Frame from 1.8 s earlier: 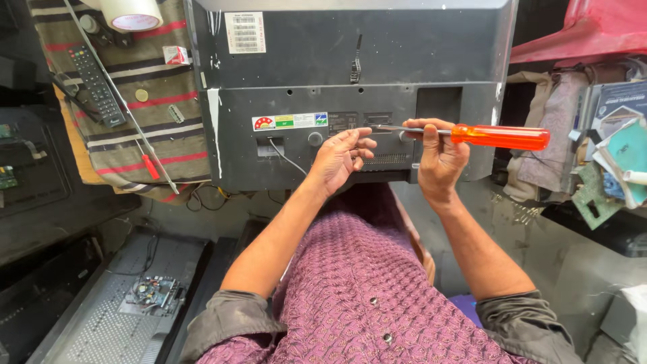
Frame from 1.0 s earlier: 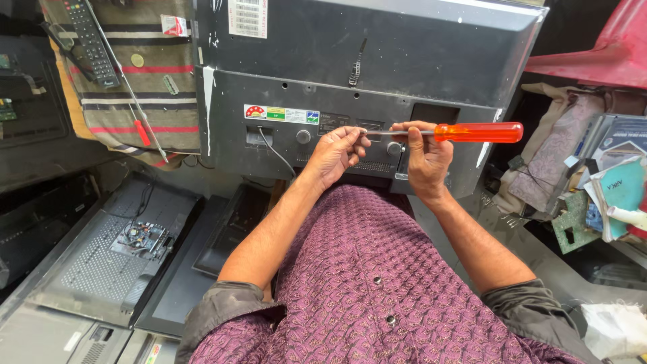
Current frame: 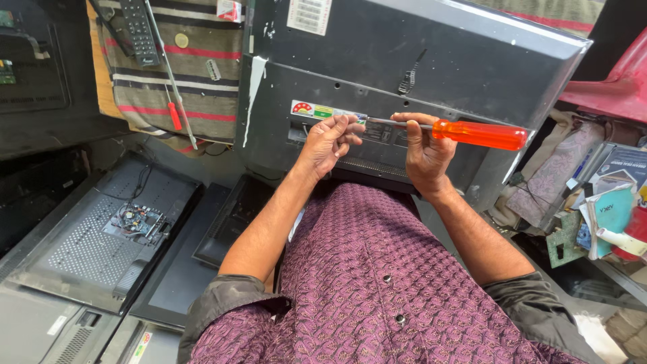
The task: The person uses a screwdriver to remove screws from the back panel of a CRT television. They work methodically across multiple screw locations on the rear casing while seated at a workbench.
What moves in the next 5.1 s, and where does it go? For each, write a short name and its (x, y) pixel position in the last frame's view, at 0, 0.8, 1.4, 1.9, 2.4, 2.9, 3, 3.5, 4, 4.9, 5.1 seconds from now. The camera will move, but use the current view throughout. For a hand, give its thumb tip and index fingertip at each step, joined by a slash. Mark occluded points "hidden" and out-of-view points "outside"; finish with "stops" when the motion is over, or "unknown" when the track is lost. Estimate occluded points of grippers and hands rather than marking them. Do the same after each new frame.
large screwdriver with orange handle: (449, 129) (396, 164) (393, 220) (388, 229) (396, 246) (391, 252) (387, 255) (356, 211) (332, 175) (331, 164) (331, 160)
left hand: (343, 117)/(355, 119) (311, 129)/(316, 141) (302, 156)/(311, 168) (303, 159)/(311, 171) (313, 193)/(325, 184) (313, 197)/(324, 196) (312, 200)/(322, 198) (307, 188)/(301, 165) (305, 190)/(294, 156) (311, 179)/(299, 145) (313, 181)/(302, 146)
right hand: (408, 123)/(405, 117) (358, 155)/(356, 150) (356, 209)/(355, 201) (353, 218)/(352, 211) (359, 232)/(358, 224) (355, 238)/(353, 231) (350, 242)/(348, 233) (329, 201)/(325, 197) (309, 173)/(310, 168) (306, 161)/(310, 155) (313, 165)/(307, 153)

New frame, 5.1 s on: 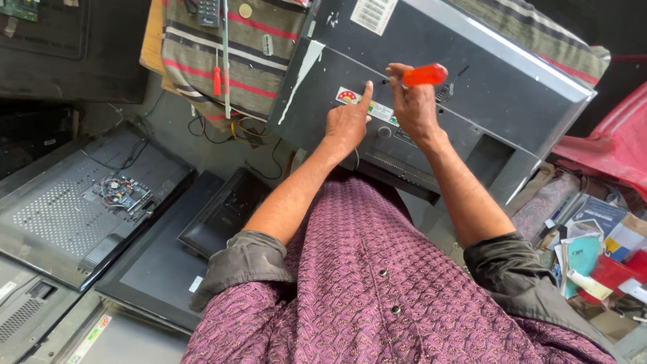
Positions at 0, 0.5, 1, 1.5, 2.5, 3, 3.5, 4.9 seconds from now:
large screwdriver with orange handle: (412, 77) (409, 85) (403, 86) (394, 88) (362, 95) (355, 94) (355, 110) (392, 99)
left hand: (368, 119)/(368, 82) (368, 120)/(367, 84) (370, 121)/(368, 83) (371, 100)/(365, 73) (366, 92)/(366, 82) (355, 92)/(355, 90) (313, 125)/(322, 117) (296, 125)/(304, 118)
right hand: (395, 80)/(392, 68) (389, 86)/(391, 77) (385, 83)/(388, 79) (377, 88)/(375, 82) (360, 93)/(389, 85) (369, 98)/(367, 86) (361, 102)/(360, 88) (350, 108)/(345, 108)

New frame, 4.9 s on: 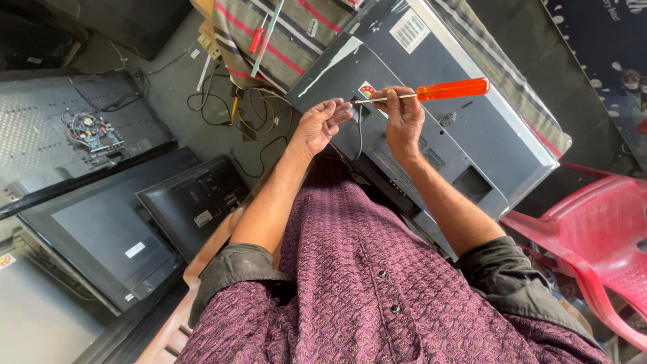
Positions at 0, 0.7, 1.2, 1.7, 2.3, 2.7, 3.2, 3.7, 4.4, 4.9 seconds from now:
large screwdriver with orange handle: (427, 93) (413, 92) (414, 93) (403, 103) (420, 96) (416, 100) (397, 106) (383, 95) (357, 50) (356, 52)
left hand: (334, 100)/(341, 99) (335, 101)/(342, 103) (340, 99)/(348, 99) (331, 91)/(339, 92) (346, 103)/(354, 101) (344, 103)/(351, 104) (335, 105)/(342, 108) (328, 109)/(326, 99) (345, 115)/(326, 86) (345, 116)/(326, 86)
right hand: (391, 92)/(386, 91) (378, 92)/(374, 92) (380, 93)/(377, 93) (369, 106)/(366, 106) (383, 96)/(382, 95) (381, 99)/(379, 97) (365, 107)/(360, 101) (361, 96)/(356, 93) (343, 58)/(341, 56) (341, 60)/(342, 57)

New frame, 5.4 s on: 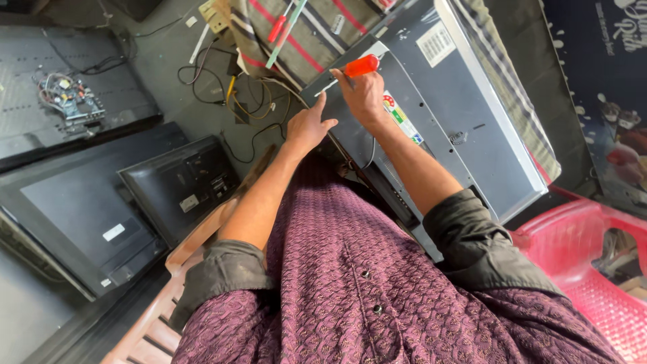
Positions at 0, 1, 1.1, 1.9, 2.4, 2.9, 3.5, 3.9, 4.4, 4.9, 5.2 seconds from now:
large screwdriver with orange handle: (352, 70) (351, 72) (347, 78) (352, 71) (344, 71) (327, 88) (410, 136) (449, 138) (444, 117) (426, 92) (418, 84)
left hand: (336, 123)/(321, 91) (339, 121)/(324, 89) (339, 121)/(324, 90) (341, 119)/(326, 87) (340, 120)/(324, 89) (332, 121)/(318, 90) (319, 110)/(314, 96) (330, 112)/(341, 107) (356, 83)/(367, 82) (366, 76)/(373, 75) (366, 76)/(373, 76)
right hand: (335, 73)/(340, 70) (334, 71)/(334, 64) (335, 74)/(332, 67) (338, 72)/(337, 65) (335, 74)/(333, 66) (333, 86)/(325, 73) (393, 116)/(393, 105) (430, 116)/(431, 115) (428, 98)/(430, 97) (413, 78)/(416, 76) (407, 72)/(411, 72)

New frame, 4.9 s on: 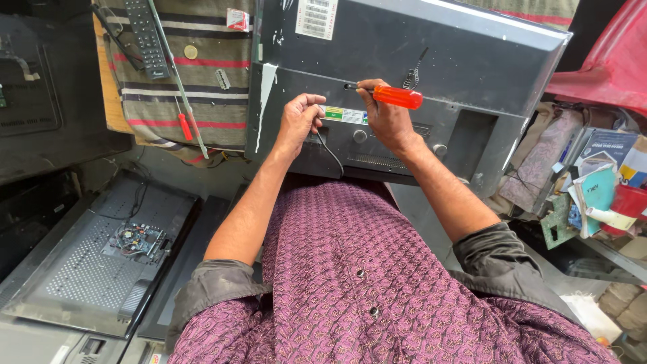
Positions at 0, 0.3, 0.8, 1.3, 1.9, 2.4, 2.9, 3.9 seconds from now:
large screwdriver with orange handle: (383, 94) (370, 91) (366, 96) (469, 121) (441, 116) (459, 115) (473, 112) (453, 104)
left hand: (318, 108)/(324, 100) (318, 107)/(326, 98) (321, 106)/(328, 100) (346, 112)/(352, 109) (368, 115)/(374, 112) (376, 110)/(382, 107) (383, 106)/(388, 104) (380, 103)/(386, 100)
right hand: (360, 91)/(362, 86) (350, 89)/(355, 85) (349, 92)/(349, 86) (437, 109)/(439, 108) (423, 110)/(429, 108) (440, 108)/(442, 103) (451, 105)/(453, 101) (434, 100)/(439, 97)

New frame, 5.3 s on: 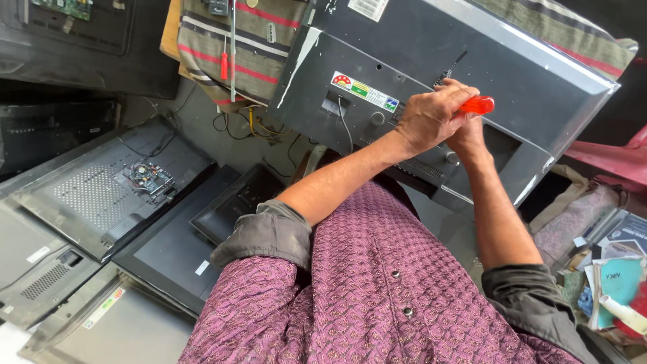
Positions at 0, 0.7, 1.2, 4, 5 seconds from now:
large screwdriver with orange handle: (465, 104) (486, 96) (487, 98) hidden hidden
left hand: (474, 116)/(476, 89) (501, 111)/(501, 80) (498, 110)/(499, 83) unknown
right hand: (432, 109)/(446, 82) (479, 89)/(472, 93) (467, 98)/(472, 102) unknown

